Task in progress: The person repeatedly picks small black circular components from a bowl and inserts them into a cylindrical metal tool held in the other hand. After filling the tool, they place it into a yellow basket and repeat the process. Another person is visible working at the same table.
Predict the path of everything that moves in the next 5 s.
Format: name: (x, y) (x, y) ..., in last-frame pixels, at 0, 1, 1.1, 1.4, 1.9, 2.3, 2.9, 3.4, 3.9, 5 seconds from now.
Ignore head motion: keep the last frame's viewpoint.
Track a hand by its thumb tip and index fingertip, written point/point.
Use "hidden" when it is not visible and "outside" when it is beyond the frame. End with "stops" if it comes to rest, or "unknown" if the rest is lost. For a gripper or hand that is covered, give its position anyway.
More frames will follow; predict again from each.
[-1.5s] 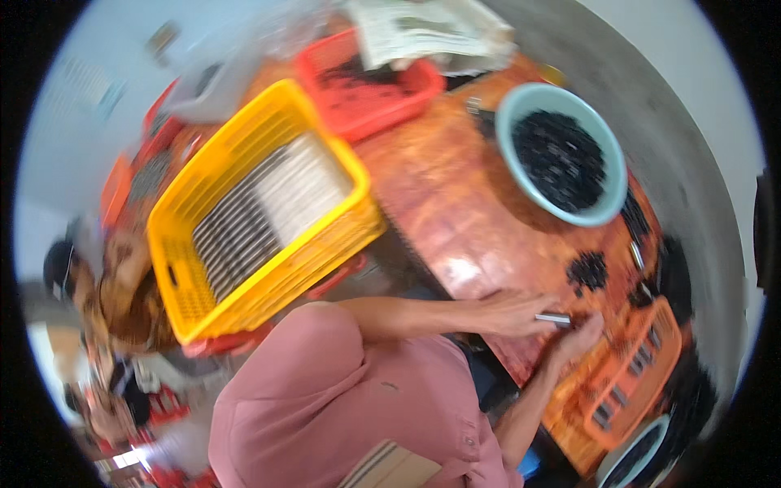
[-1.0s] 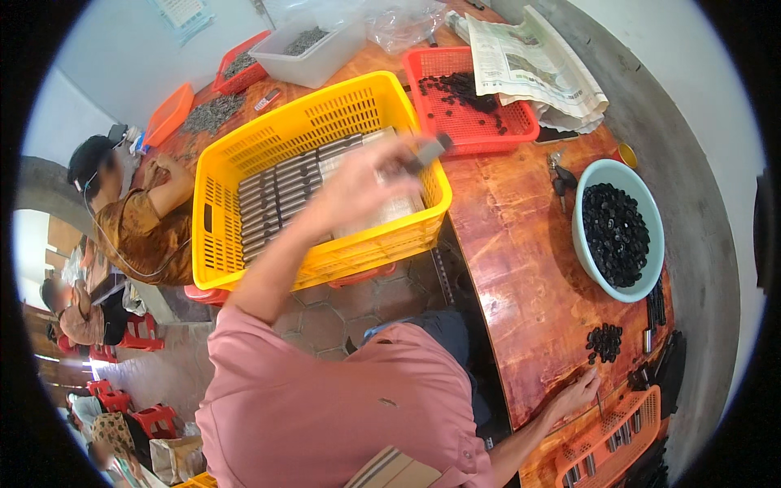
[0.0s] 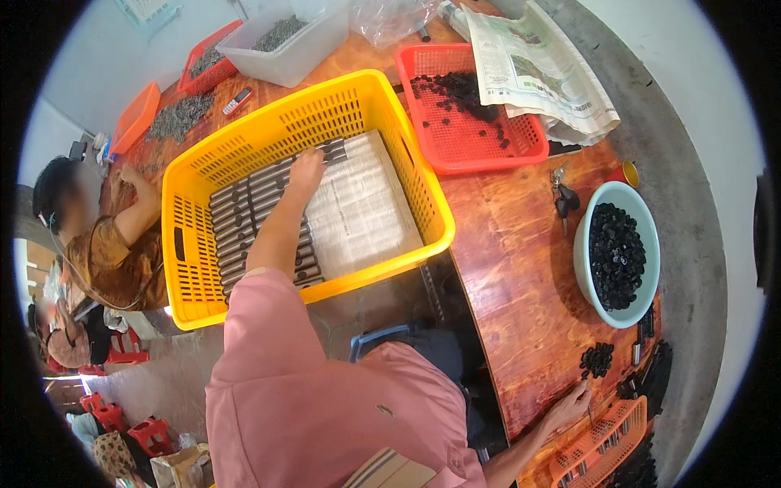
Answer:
gray metal tube: hidden hidden hidden hidden (607, 446) (607, 446) (596, 444) (605, 458) (560, 418) (551, 371)
left hand: (321, 167)/(320, 159) (364, 212)/(355, 183) (372, 225)/(367, 194) (371, 225)/(373, 195) (345, 167)/(348, 147) (362, 117)/(358, 82) (504, 362)/(518, 366) (521, 374)/(531, 376) (559, 407)/(570, 398) (558, 371)/(561, 360)
right hand: (586, 382)/(578, 384) (586, 381)/(575, 388) (586, 380)/(576, 386) (577, 384)/(573, 384) (567, 377)/(566, 376) (599, 437)/(599, 436) (584, 454)/(591, 444) (597, 469)/(605, 469) (558, 426)/(575, 411) (563, 389)/(567, 387)

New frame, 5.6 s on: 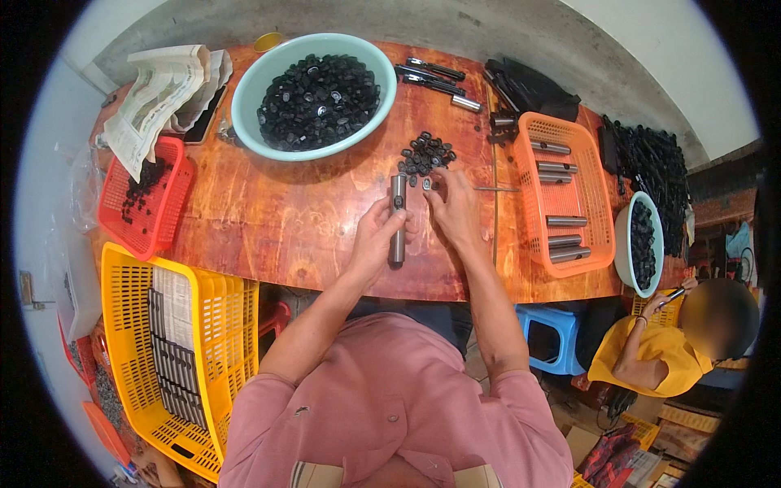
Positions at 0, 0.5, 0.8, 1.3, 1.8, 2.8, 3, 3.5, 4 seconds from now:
gray metal tube: (398, 221) (397, 220) (398, 220) (398, 221) (399, 220) (401, 221) (397, 227) (399, 237) (407, 230)
small black oval button: hidden (428, 184) (428, 184) (429, 187) (435, 190) (402, 207) (401, 210) (408, 214) (414, 219)
left hand: (402, 210)/(404, 200) (400, 211)/(402, 201) (402, 211)/(405, 203) (401, 212)/(403, 200) (403, 212)/(407, 196) (397, 209)/(402, 191) (395, 206)/(406, 198) (405, 209)/(414, 229) (410, 224)/(419, 220)
right hand: (431, 190)/(435, 176) (446, 189)/(447, 183) (481, 168)/(482, 156) (434, 187)/(434, 182) (436, 195)/(440, 184) (410, 215)/(408, 200) (412, 214)/(410, 195) (416, 200)/(413, 193) (428, 204)/(422, 190)

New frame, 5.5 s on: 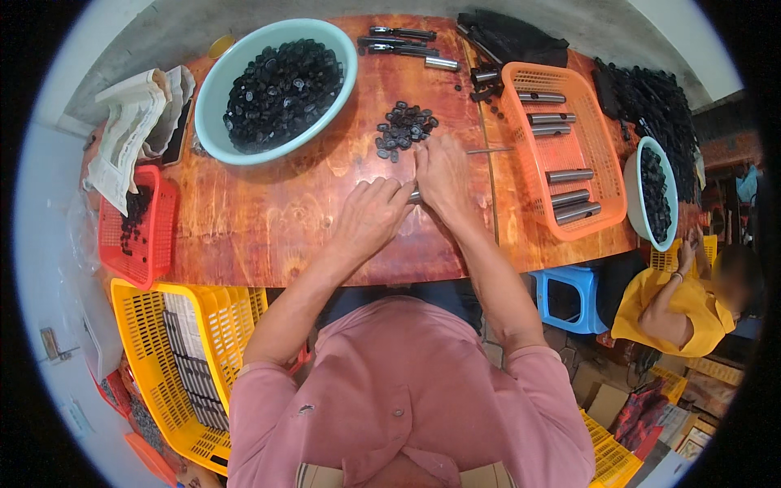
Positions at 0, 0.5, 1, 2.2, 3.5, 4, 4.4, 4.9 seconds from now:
gray metal tube: (409, 196) (409, 205) (401, 193) (179, 327) (185, 330) hidden hidden hidden
left hand: (408, 212)/(409, 190) (409, 217)/(408, 198) (406, 202)/(402, 181) (182, 326)/(175, 322) (205, 333)/(186, 330) (229, 326)/(212, 316) (172, 328)/(165, 319) (233, 296)/(221, 282)
right hand: (422, 145)/(428, 146) (421, 154)/(429, 157) (438, 146)/(439, 152) (463, 127)/(467, 143) (456, 131)/(466, 140) (448, 147)/(449, 144) (416, 167)/(419, 166) (519, 148)/(519, 142)

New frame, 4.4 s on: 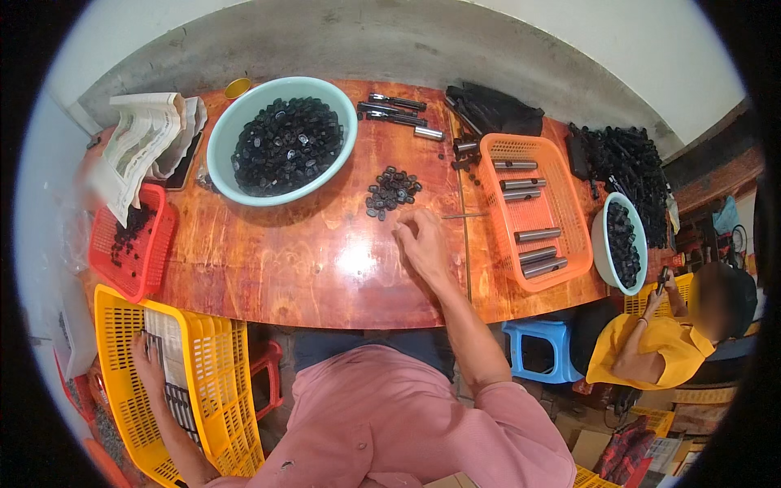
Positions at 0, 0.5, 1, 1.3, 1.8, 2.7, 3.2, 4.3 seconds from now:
gray metal tube: (521, 195) (521, 195) (519, 206) (533, 205) (452, 273) (371, 252) stops
thin metal pick tool: (465, 216) (465, 216) (465, 216) (465, 216) (465, 216) (465, 216) (459, 222) (407, 238)
left hand: (149, 347)/(143, 336) (223, 323)/(214, 307) (329, 284)/(326, 266) (336, 286)/(334, 270) (396, 273)/(406, 255) (370, 249)/(376, 231) stops
right hand: (401, 226)/(403, 225) (492, 210)/(493, 205) (536, 213)/(535, 208) (552, 213)/(556, 202) (469, 227)/(468, 220) (437, 212)/(433, 199) (468, 224)/(467, 215) (407, 236)/(403, 233)

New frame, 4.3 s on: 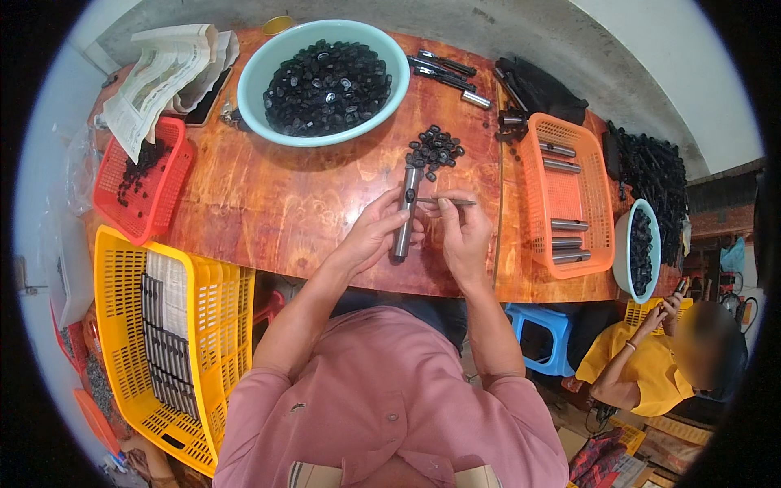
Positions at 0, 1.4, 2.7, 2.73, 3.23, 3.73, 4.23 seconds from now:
thin metal pick tool: (445, 201) (442, 206) (447, 202) (450, 202) (495, 203) (499, 202) (503, 201)
right hand: (444, 199)/(440, 196) (439, 204)/(439, 201) (451, 197)/(445, 195) (453, 197)/(447, 195) (507, 204)/(503, 193) (478, 183)/(480, 176) (459, 183)/(460, 179)

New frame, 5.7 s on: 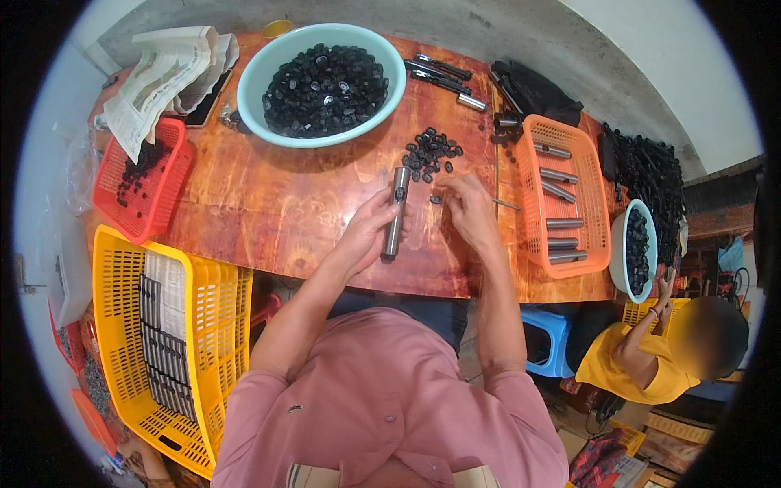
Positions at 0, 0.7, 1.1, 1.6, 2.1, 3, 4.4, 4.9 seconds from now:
gray metal tube: (395, 213) (399, 215) (399, 214) (401, 215) (395, 223) (412, 239) (414, 231) (410, 238)
small black oval button: (436, 199) (437, 207) (438, 207) (407, 201) (401, 208) (423, 225) hidden hidden
left hand: (396, 205)/(403, 188) (397, 205)/(407, 190) (398, 207)/(408, 190) (398, 205)/(412, 188) (394, 202)/(408, 201) (419, 226)/(427, 234) (415, 243)/(417, 226) (410, 250)/(409, 235)
right hand: (446, 194)/(442, 186) (440, 215)/(441, 201) (442, 215)/(444, 200) (414, 210)/(415, 194) (410, 221)/(409, 195) (440, 204)/(441, 189) (417, 189)/(424, 194) (413, 197)/(420, 198)

